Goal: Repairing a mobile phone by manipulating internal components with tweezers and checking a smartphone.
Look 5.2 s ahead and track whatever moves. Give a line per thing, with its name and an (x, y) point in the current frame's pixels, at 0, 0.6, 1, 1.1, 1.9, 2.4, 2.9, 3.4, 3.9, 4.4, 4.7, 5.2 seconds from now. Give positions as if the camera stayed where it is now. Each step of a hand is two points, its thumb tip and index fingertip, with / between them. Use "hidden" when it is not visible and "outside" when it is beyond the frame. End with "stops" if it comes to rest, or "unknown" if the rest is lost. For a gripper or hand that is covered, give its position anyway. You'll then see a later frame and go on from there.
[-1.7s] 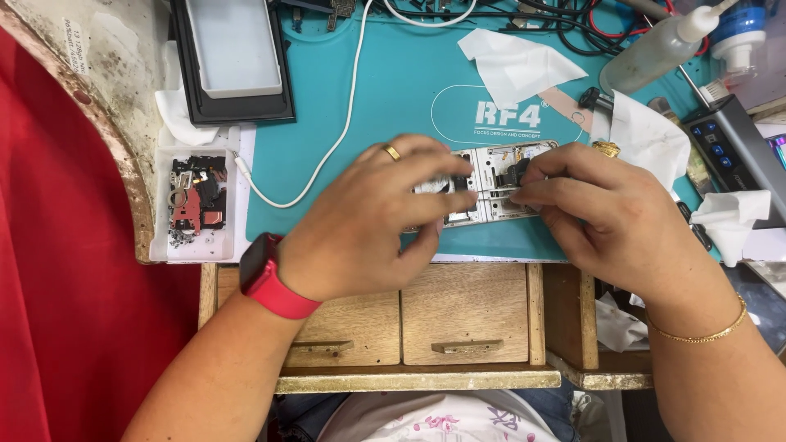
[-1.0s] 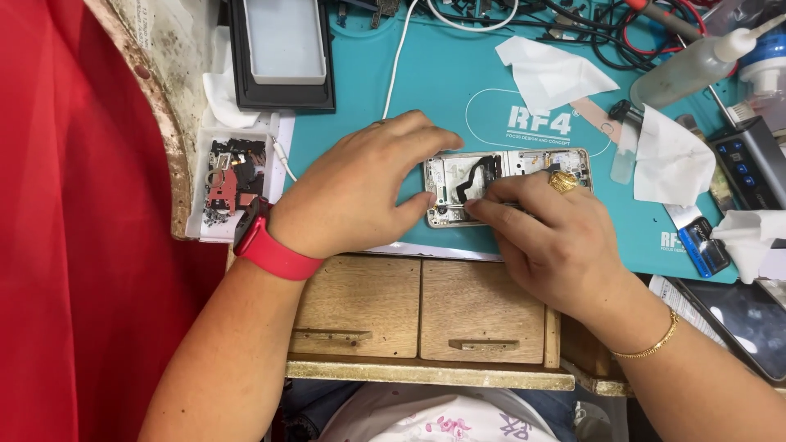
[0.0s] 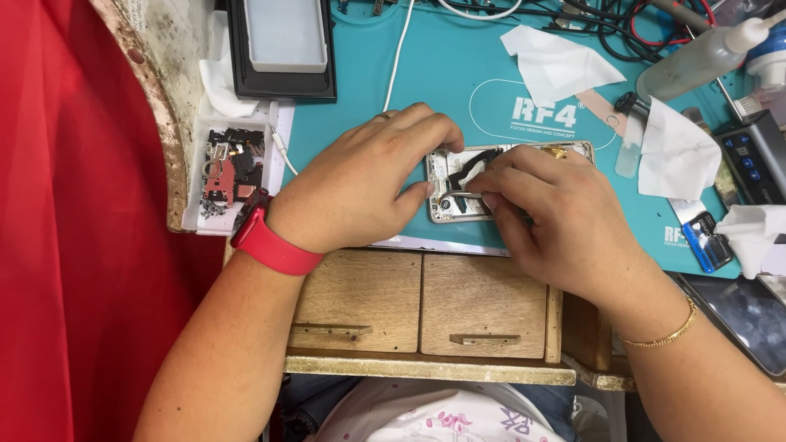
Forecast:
curved metal tweezers: (469, 195) (471, 197) (564, 157) (566, 160) (549, 186) (559, 181) (596, 235) (593, 227) (580, 227) (567, 229) (581, 211) (586, 203)
opened silver flip phone chassis: (507, 180) (508, 181) (527, 170) stops
tiny round phone component: (445, 204) (445, 204) (528, 166) (532, 169) (512, 170) (516, 171) (546, 210) (546, 212) (547, 215) (539, 211) stops
left hand: (422, 188)/(453, 157) (420, 190)/(455, 156) (456, 164)/(482, 139) (480, 172)/(502, 148) (501, 170)/(515, 161) (504, 174)/(513, 168) (534, 209)/(542, 205) (535, 211)/(554, 201) (535, 218)/(547, 209) (526, 219)/(534, 219) (531, 207)/(541, 195) (535, 203)/(527, 212)
right hand: (499, 190)/(470, 189) (497, 191)/(474, 197) (588, 157)/(571, 161) (593, 161)/(576, 163) (583, 181)/(569, 184) (583, 188)/(586, 179) (548, 216)/(545, 220) (545, 221)/(535, 222) (543, 224)/(541, 230) (539, 222)/(539, 230) (553, 213)/(550, 209) (552, 212)/(557, 200)

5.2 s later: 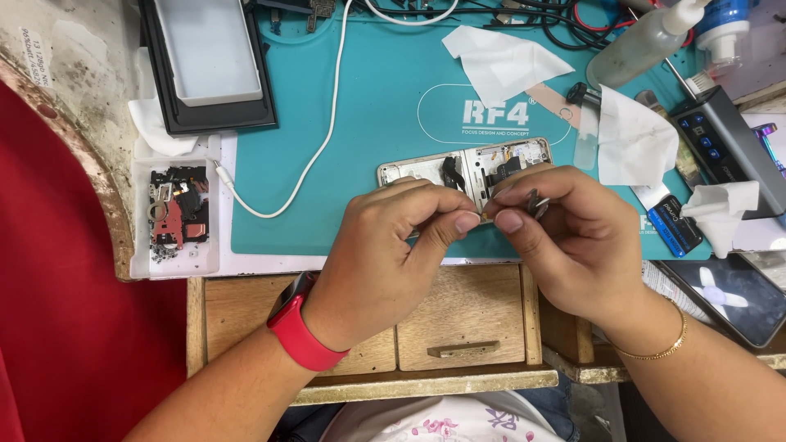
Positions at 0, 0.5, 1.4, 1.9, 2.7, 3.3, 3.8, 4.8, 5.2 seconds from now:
curved metal tweezers: (536, 203) (524, 196) (520, 196) (530, 208) (516, 183) (488, 194) (519, 174) (598, 165) (561, 189)
left hand: (475, 213)/(474, 220) (478, 218)/(470, 235) (478, 218)/(468, 237) (473, 213)/(465, 234) (443, 187)/(446, 220) (440, 182)/(441, 217) (427, 171)/(438, 197) (386, 206)/(394, 218) (419, 199)/(441, 199)
right hand: (504, 216)/(507, 202) (500, 218)/(494, 178) (501, 219)/(498, 185) (497, 230)/(511, 190) (520, 191)/(511, 172) (506, 194)/(495, 189) (526, 177)/(519, 168) (554, 157)/(559, 153) (529, 181)/(528, 175)

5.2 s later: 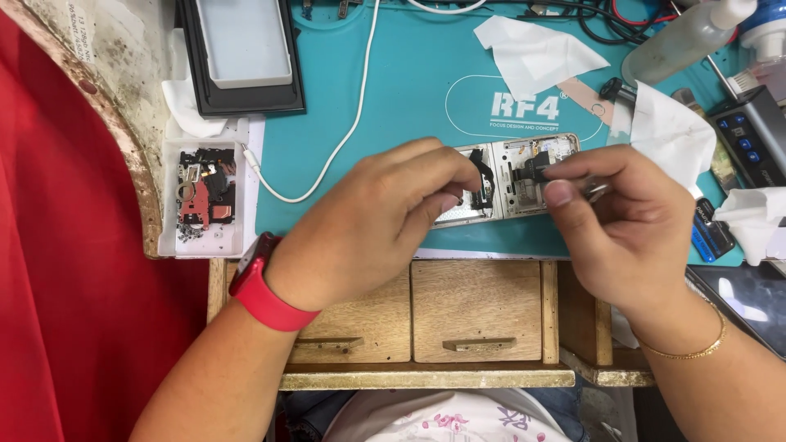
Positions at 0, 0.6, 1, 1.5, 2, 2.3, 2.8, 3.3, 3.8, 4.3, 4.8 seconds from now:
curved metal tweezers: (592, 189) (529, 235) (484, 229) (450, 237) (464, 241) (450, 232) (458, 228) (454, 227) (455, 225) (450, 230) (443, 208)
tiny round phone component: hidden (491, 223) (469, 220) (445, 217) (424, 214) hidden hidden hidden hidden hidden hidden
left hand: (448, 193)/(470, 194) (483, 216)/(497, 144) (422, 160)/(449, 134) (411, 205)/(411, 159) (409, 207)/(415, 155) (406, 199)/(416, 152) (402, 196)/(413, 153) stops
right hand: (559, 180)/(558, 174) (496, 229)/(494, 215) (481, 212)/(465, 211) (451, 224)/(422, 213) (460, 219)/(438, 204) (453, 219)/(425, 190) (457, 218)/(427, 188) (457, 220)/(420, 183) (456, 223)/(418, 173) (457, 219)/(424, 181) (433, 222)/(415, 173)

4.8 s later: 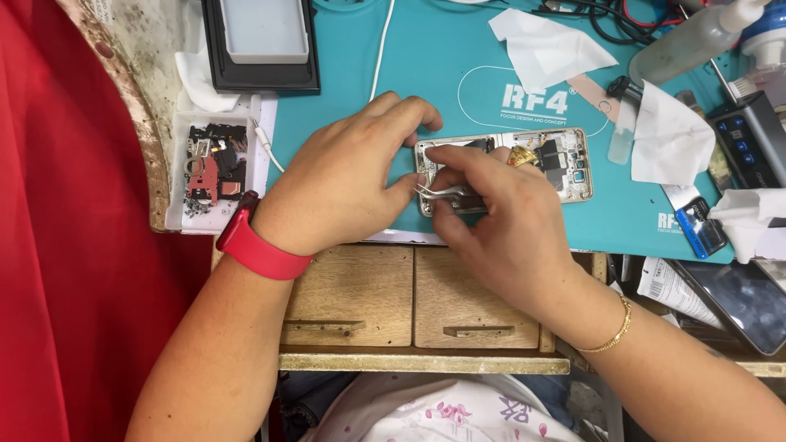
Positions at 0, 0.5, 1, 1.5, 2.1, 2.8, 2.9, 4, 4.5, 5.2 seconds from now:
curved metal tweezers: (454, 192) (463, 204) (632, 156) (598, 172) (712, 119) (549, 177) (547, 177) (529, 178) (558, 164) (542, 172)
left hand: (408, 178)/(430, 133) (409, 179)/(430, 134) (468, 157)/(464, 129) (519, 195)/(531, 177) (493, 195)/(530, 176) (481, 202)/(489, 191) (484, 200)/(491, 193) (485, 209)/(489, 192) (481, 214)/(490, 183) (470, 208)/(504, 145)
right hand: (443, 205)/(430, 155) (463, 201)/(431, 163) (616, 153)/(580, 110) (552, 181)/(525, 165) (714, 106)/(655, 127) (572, 179)/(561, 174) (568, 176)/(561, 176) (551, 179)/(556, 179) (575, 164)/(577, 163) (556, 172)/(554, 168)

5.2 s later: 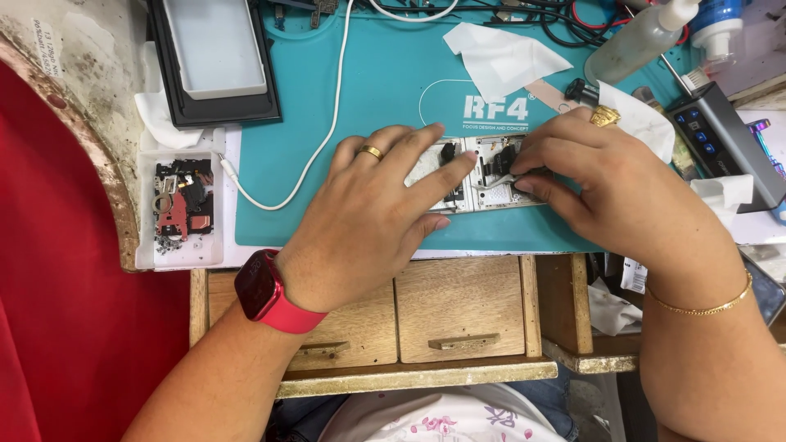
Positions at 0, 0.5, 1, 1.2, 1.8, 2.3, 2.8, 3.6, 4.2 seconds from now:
curved metal tweezers: (506, 179) (507, 175) (515, 176) (505, 188) (485, 207) stops
left hand: (440, 220)/(463, 158) (440, 219)/(451, 193) (458, 206)/(457, 178) (472, 211)/(466, 172) (464, 201)/(462, 164) (459, 198)/(458, 160) (479, 211)/(483, 201) (478, 210)/(478, 198) (465, 198)/(466, 196)
right hand: (520, 179)/(517, 175) (519, 180)/(515, 168) (524, 187)/(519, 172) (512, 204)/(508, 183) (493, 228)/(490, 191) (493, 232)/(494, 190) (497, 226)/(524, 212) (490, 233)/(519, 210) (494, 238)/(502, 200)

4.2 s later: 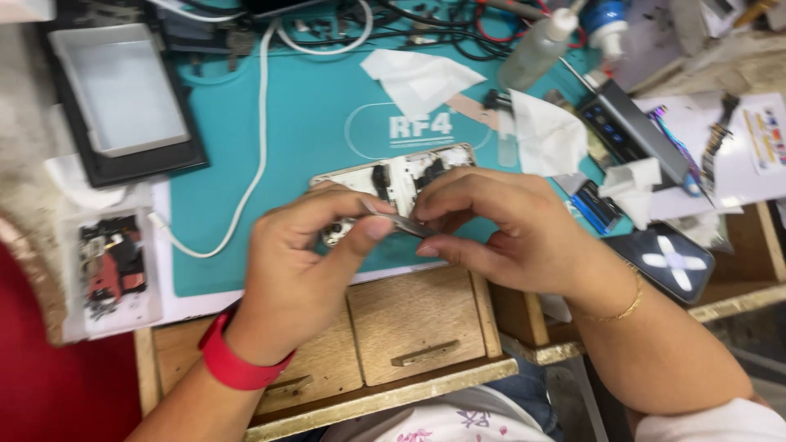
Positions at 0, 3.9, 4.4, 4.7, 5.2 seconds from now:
curved metal tweezers: (408, 226) (331, 211) (308, 226) (290, 236) (253, 260)
black smartphone in gray case: (663, 260) (660, 251) (695, 256) (725, 285) (389, 272)
left hand: (385, 221)/(389, 218) (288, 173)/(300, 189) (346, 197)/(345, 194) (342, 197)/(356, 183) (307, 349)/(364, 225)
right hand: (424, 253)/(425, 217) (661, 277)/(684, 234) (686, 279)/(712, 223) (764, 312)/(758, 279) (419, 357)/(418, 263)

